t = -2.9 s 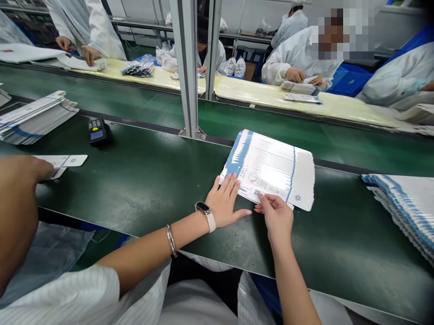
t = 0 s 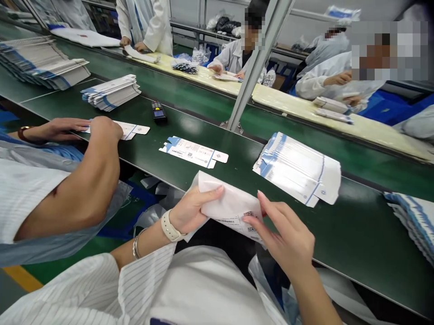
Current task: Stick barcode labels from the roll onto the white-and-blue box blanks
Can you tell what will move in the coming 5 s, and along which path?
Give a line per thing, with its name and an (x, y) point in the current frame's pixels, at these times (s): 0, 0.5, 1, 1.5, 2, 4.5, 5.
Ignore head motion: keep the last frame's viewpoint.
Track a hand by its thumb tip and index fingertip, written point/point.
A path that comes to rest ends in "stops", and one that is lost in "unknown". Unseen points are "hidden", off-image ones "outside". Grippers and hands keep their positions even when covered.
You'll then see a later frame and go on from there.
white barcode label backing strip: (227, 206) (236, 202) (226, 191) (230, 193) (223, 194) hidden (129, 252)
fanned stack of white-and-blue box blanks: (300, 167) (300, 167) (290, 171) (282, 173) (272, 170) hidden hidden
white-and-blue box blank: (288, 184) (288, 184) (282, 185) (270, 192) (264, 193) hidden hidden
left hand: (226, 188)/(237, 185) (227, 181)/(246, 185) (221, 173)/(230, 173) (228, 174)/(237, 176) (223, 178)/(232, 178) unknown
right hand: (250, 216)/(257, 196) (255, 213)/(255, 193) (298, 139)/(305, 137) (280, 141)/(287, 141) (276, 132)/(276, 133) (165, 214)/(156, 243) unknown

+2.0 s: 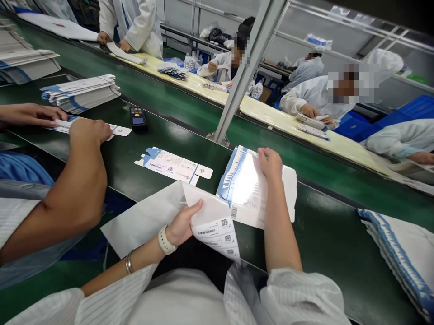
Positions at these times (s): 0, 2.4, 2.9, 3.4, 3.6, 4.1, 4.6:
white barcode label backing strip: (203, 219) hidden (66, 319) (194, 293) (220, 278) (229, 242) (228, 241)
white-and-blue box blank: (250, 209) hidden hidden (258, 212) stops
white barcode label: hidden hidden hidden hidden (259, 222) (247, 217) (246, 216)
right hand: (262, 148)/(261, 149) (123, 259)/(108, 302) unknown

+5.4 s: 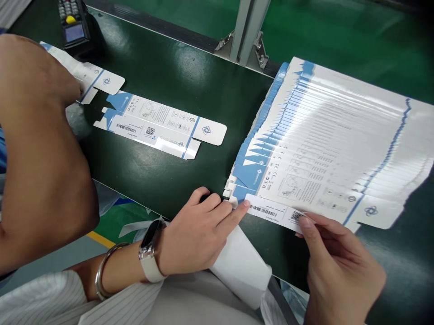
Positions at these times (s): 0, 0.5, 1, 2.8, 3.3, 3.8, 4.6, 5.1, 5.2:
white barcode label backing strip: (242, 266) (245, 267) (244, 273) (234, 278) (235, 278) (233, 278) (237, 256) (252, 255) (253, 253)
white-and-blue box blank: (305, 196) (305, 196) (305, 196) (305, 196) (305, 196) (319, 208) (199, 120) stops
white barcode label: (275, 212) (276, 211) (280, 210) (274, 218) (274, 218) (282, 214) (172, 129) stops
left hand: (228, 226)/(249, 204) (229, 224)/(250, 202) (229, 223)/(248, 201) (226, 224)/(249, 204) (227, 223)/(251, 205) (226, 222)/(253, 206) (223, 212)/(239, 196) (250, 246)/(231, 235) (251, 246)/(237, 231)
right hand: (299, 221)/(311, 213) (300, 219)/(308, 211) (321, 235)/(371, 227) unknown

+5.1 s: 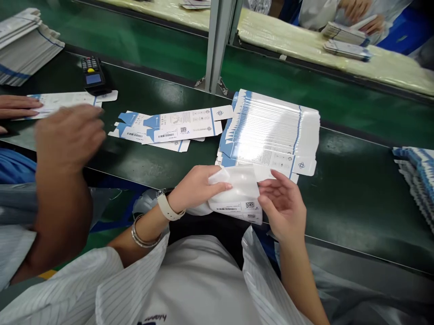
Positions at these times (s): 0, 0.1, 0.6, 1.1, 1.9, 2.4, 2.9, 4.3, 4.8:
white barcode label backing strip: (237, 192) (238, 192) (236, 191) (232, 223) (233, 205) stops
white barcode label: (236, 207) (237, 208) (240, 206) (245, 191) (251, 171) (252, 173) (250, 170) stops
left hand: (235, 185)/(224, 189) (235, 183)/(227, 184) (236, 182)/(230, 182) (229, 214)/(229, 208) (225, 205)/(231, 197) unknown
right hand: (257, 197)/(271, 172) (254, 206)/(267, 183) (256, 204)/(253, 198) unknown

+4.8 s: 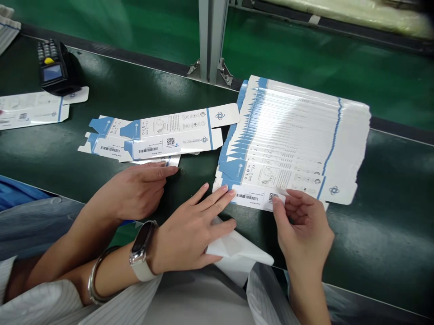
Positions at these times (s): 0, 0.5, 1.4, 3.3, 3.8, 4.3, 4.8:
white barcode label backing strip: (237, 253) (235, 262) (231, 269) (218, 251) (222, 261) stops
white-and-blue box blank: (279, 183) (279, 183) (367, 204) hidden hidden hidden hidden
white barcode label: (258, 197) (261, 201) (308, 196) hidden hidden hidden hidden
white barcode label: hidden hidden hidden (307, 258) (275, 207) (265, 202) (264, 201)
left hand: (222, 256)/(235, 226) (226, 255)/(235, 228) (226, 269)/(238, 236) (221, 226)/(208, 226) (216, 234)/(228, 225) (201, 229)/(236, 220) (202, 231)/(234, 219)
right hand: (274, 201)/(287, 192) (257, 205)/(310, 182) (427, 254)/outside (341, 280)/(358, 266) (295, 215)/(301, 208) (283, 206)/(295, 199) (284, 204)/(294, 197)

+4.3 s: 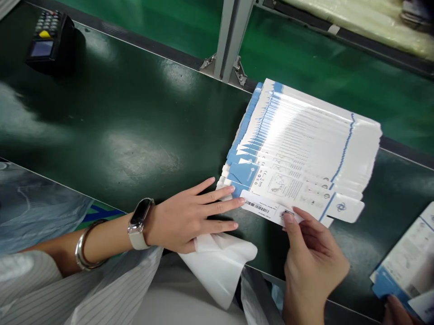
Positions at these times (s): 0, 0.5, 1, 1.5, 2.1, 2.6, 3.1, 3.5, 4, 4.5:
white barcode label backing strip: (220, 264) (220, 263) (220, 262) (220, 262) (221, 260) (223, 260) (223, 262) (222, 262) (218, 262) (215, 244)
white-and-blue box blank: (286, 192) (286, 192) (286, 192) (286, 192) (286, 192) (286, 192) (286, 192) (286, 192) (303, 213) (284, 131)
white barcode label: (268, 209) (267, 208) (268, 206) (268, 205) (266, 203) (266, 204) (269, 205) (269, 205) (279, 220) (241, 147)
left hand: (200, 230)/(237, 225) (201, 232)/(235, 224) (204, 234)/(236, 222) (205, 235)/(236, 222) (209, 235)/(236, 224) (210, 234)/(237, 223) (216, 235)/(238, 223) (222, 236)/(239, 225) (220, 238)/(241, 225) (210, 213)/(234, 213)
right hand: (286, 215)/(298, 209) (287, 214)/(298, 207) (287, 213)/(295, 205) (286, 212)/(295, 205) (282, 210)/(291, 202) (280, 208)/(300, 198) (262, 213)/(339, 209) (291, 209)/(358, 207) (327, 233)/(391, 241) (339, 172)/(380, 140)

